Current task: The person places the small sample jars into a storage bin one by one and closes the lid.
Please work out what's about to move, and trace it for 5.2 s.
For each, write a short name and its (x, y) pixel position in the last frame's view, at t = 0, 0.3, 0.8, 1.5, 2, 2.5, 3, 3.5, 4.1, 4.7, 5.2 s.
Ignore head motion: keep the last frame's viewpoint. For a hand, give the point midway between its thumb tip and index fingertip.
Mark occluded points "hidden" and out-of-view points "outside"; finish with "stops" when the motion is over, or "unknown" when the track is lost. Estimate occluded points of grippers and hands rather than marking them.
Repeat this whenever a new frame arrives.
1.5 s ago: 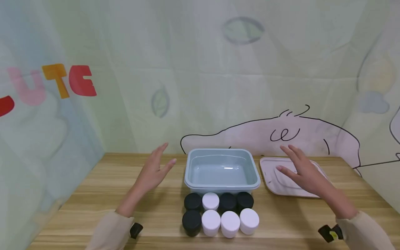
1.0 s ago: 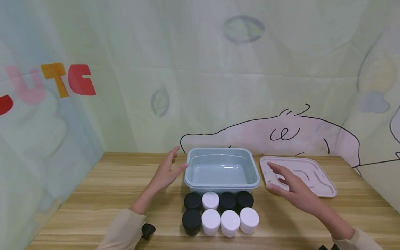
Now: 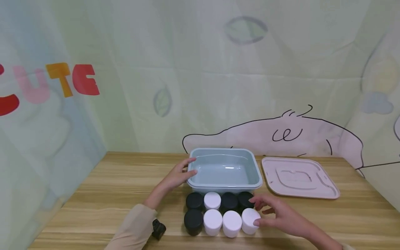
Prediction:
small white jar: (251, 221) (251, 221) (250, 222) (256, 200) (252, 170) (246, 169) (240, 174) (237, 178) (240, 179) stops
right hand: (244, 209) (241, 215) (240, 219) (248, 195) (244, 167) (237, 167) (231, 173) (231, 179) (233, 177) (233, 188) (227, 210)

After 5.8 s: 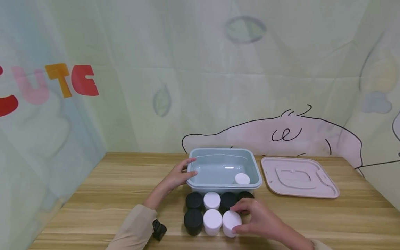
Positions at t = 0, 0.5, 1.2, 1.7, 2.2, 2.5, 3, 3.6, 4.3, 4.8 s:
small white jar: (232, 224) (232, 224) (239, 190) (233, 168) (227, 170) (226, 174) (227, 178) stops
right hand: (223, 218) (223, 219) (231, 186) (225, 166) (218, 168) (217, 171) (220, 179) (221, 175) (223, 174) (213, 196)

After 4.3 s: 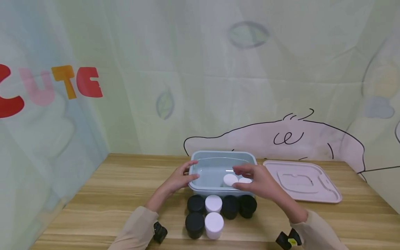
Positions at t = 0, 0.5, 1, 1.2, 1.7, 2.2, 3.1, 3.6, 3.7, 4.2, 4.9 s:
small white jar: (214, 226) (214, 226) (214, 226) (214, 226) (213, 226) (214, 226) (220, 189) (220, 170) (220, 170) (217, 174) (215, 179)
right hand: (224, 177) (214, 198) (206, 214) (205, 216) (204, 220) (204, 222) (213, 185) (212, 168) (211, 166) (208, 171) (207, 176)

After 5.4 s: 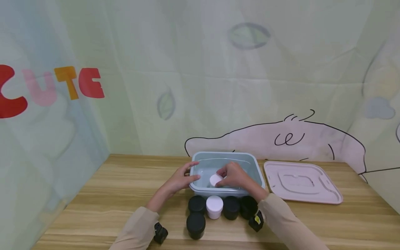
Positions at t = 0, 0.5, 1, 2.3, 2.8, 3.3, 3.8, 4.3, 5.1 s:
small black jar: (196, 226) (196, 226) (196, 226) (196, 226) (196, 226) (202, 203) (214, 171) (208, 169) (202, 179)
right hand: (208, 178) (208, 176) (199, 199) (187, 220) (187, 221) (196, 199) (207, 167) (201, 165) (194, 177)

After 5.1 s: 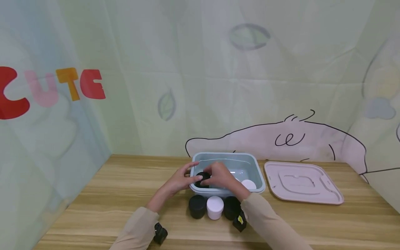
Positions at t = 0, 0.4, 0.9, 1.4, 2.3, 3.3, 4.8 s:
small black jar: (250, 207) (250, 207) (250, 207) (250, 207) (250, 207) (253, 213) (245, 169)
right hand: (194, 178) (196, 179) (206, 170) (227, 175) (246, 200) (245, 205) (237, 165)

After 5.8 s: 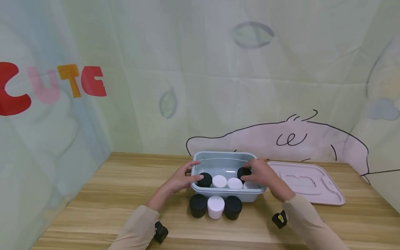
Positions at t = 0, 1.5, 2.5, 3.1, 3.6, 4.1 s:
small black jar: (233, 208) (233, 208) (232, 210) (234, 212) (245, 182) (241, 165)
right hand: (235, 172) (234, 204) (225, 208) (225, 208) (238, 179) (233, 162)

